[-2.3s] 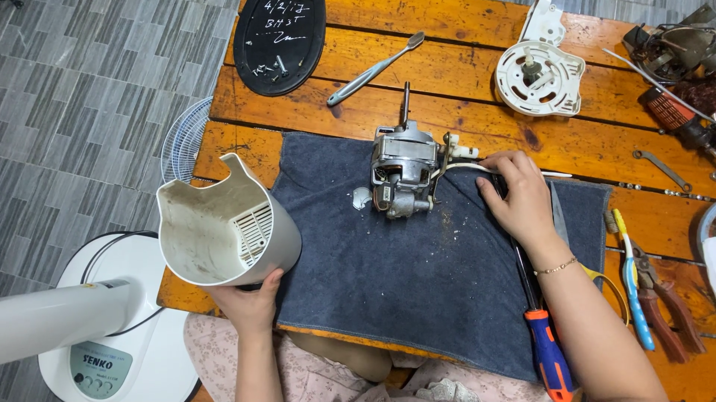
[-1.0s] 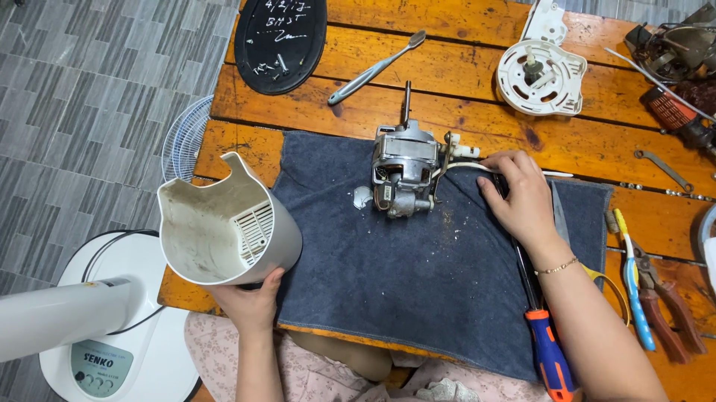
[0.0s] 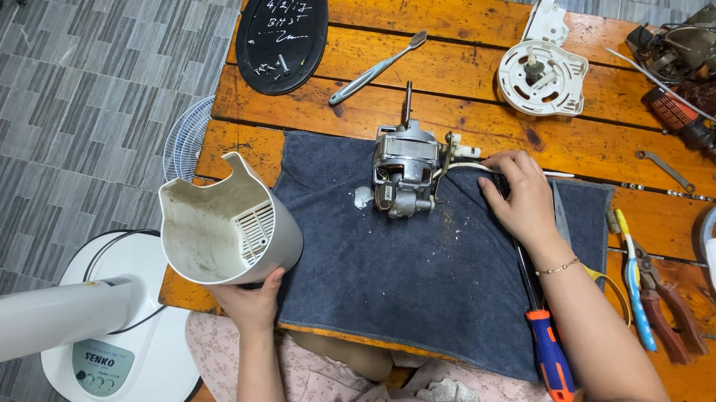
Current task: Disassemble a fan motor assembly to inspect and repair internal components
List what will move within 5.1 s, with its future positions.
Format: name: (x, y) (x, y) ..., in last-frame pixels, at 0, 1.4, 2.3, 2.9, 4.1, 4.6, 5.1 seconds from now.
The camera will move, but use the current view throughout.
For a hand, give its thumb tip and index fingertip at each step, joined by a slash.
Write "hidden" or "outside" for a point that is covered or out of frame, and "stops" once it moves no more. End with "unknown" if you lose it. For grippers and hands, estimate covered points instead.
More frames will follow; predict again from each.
white plastic motor cover: (230, 223) (279, 234) (289, 215) (264, 197) hidden hidden hidden
left hand: (284, 270)/(208, 249) (310, 283)/(252, 252) (325, 280)/(287, 233) (218, 251)/(263, 206) (252, 116)/(286, 121) (253, 116)/(273, 131) (288, 123)/(299, 137)

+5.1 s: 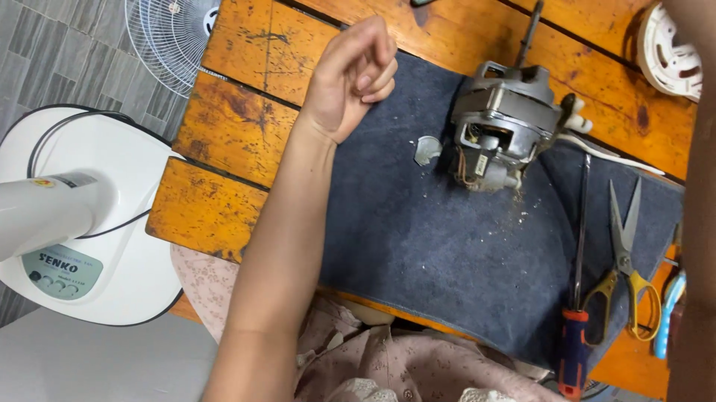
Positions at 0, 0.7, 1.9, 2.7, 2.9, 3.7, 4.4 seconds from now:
small grey metal fragment: (427, 150) (429, 160) (472, 273) (480, 265) stops
left hand: (372, 36)/(383, 64) (414, 175)/(440, 146) (471, 290)/(482, 262) (481, 284)/(487, 254) (477, 282)/(487, 253) (481, 282)/(481, 249) (483, 284)/(480, 253)
right hand: outside/(659, 9) (561, 324)/(581, 299) (492, 316)/(506, 276) (484, 289)/(503, 259) (484, 289)/(503, 260) (482, 287)/(501, 259) (481, 287)/(498, 257)

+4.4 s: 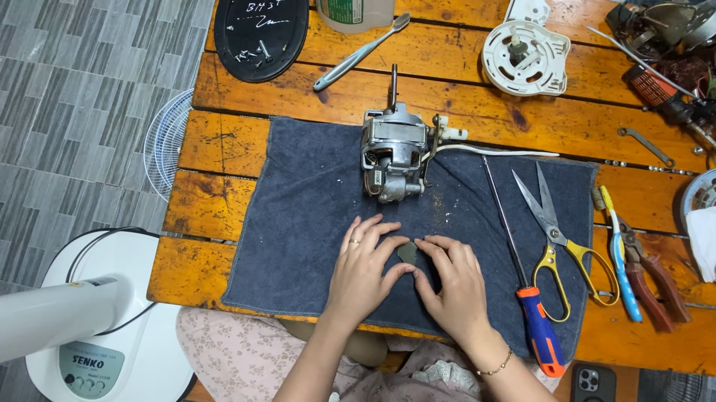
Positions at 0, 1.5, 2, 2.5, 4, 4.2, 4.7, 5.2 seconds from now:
small grey metal fragment: (407, 252) (411, 248) (411, 247) (472, 206) hidden hidden (523, 76) (523, 76)
long blue and orange screwdriver: (526, 286) (526, 286) (526, 286) (526, 286) (526, 286) (527, 286) (531, 285) (575, 256)
left hand: (412, 267)/(403, 241) (415, 265)/(408, 234) (407, 255)/(409, 233) (414, 256)/(403, 218) stops
right hand: (418, 273)/(419, 241) (419, 271)/(423, 238) (415, 267)/(418, 238) (468, 223)/(480, 198) (519, 288)/(540, 279) (523, 318)/(550, 296) (544, 347)/(533, 297) (573, 308)/(603, 272)

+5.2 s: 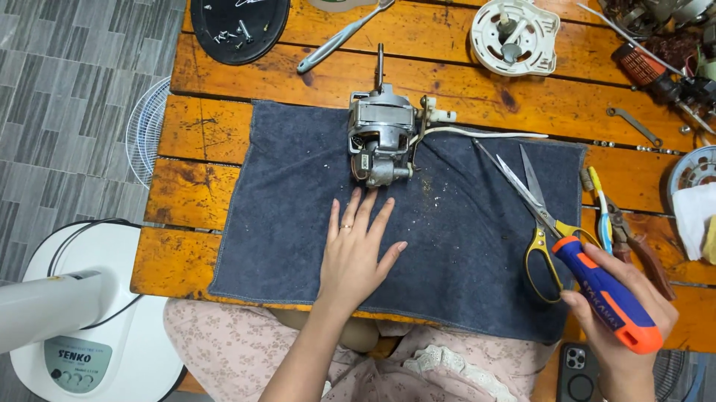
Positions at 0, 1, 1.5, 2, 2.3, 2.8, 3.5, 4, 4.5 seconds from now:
long blue and orange screwdriver: (562, 238) (526, 270) (523, 280) (510, 282) (503, 287) (520, 294) (519, 278) (521, 291) (541, 280)
right hand: (559, 290)/(589, 253) (544, 321)/(567, 281) (548, 331)/(566, 294) (536, 333)/(552, 291) (533, 338)/(547, 299) (554, 344)/(562, 302) (552, 323)/(566, 287) (552, 333)/(564, 297) (571, 331)/(588, 296)

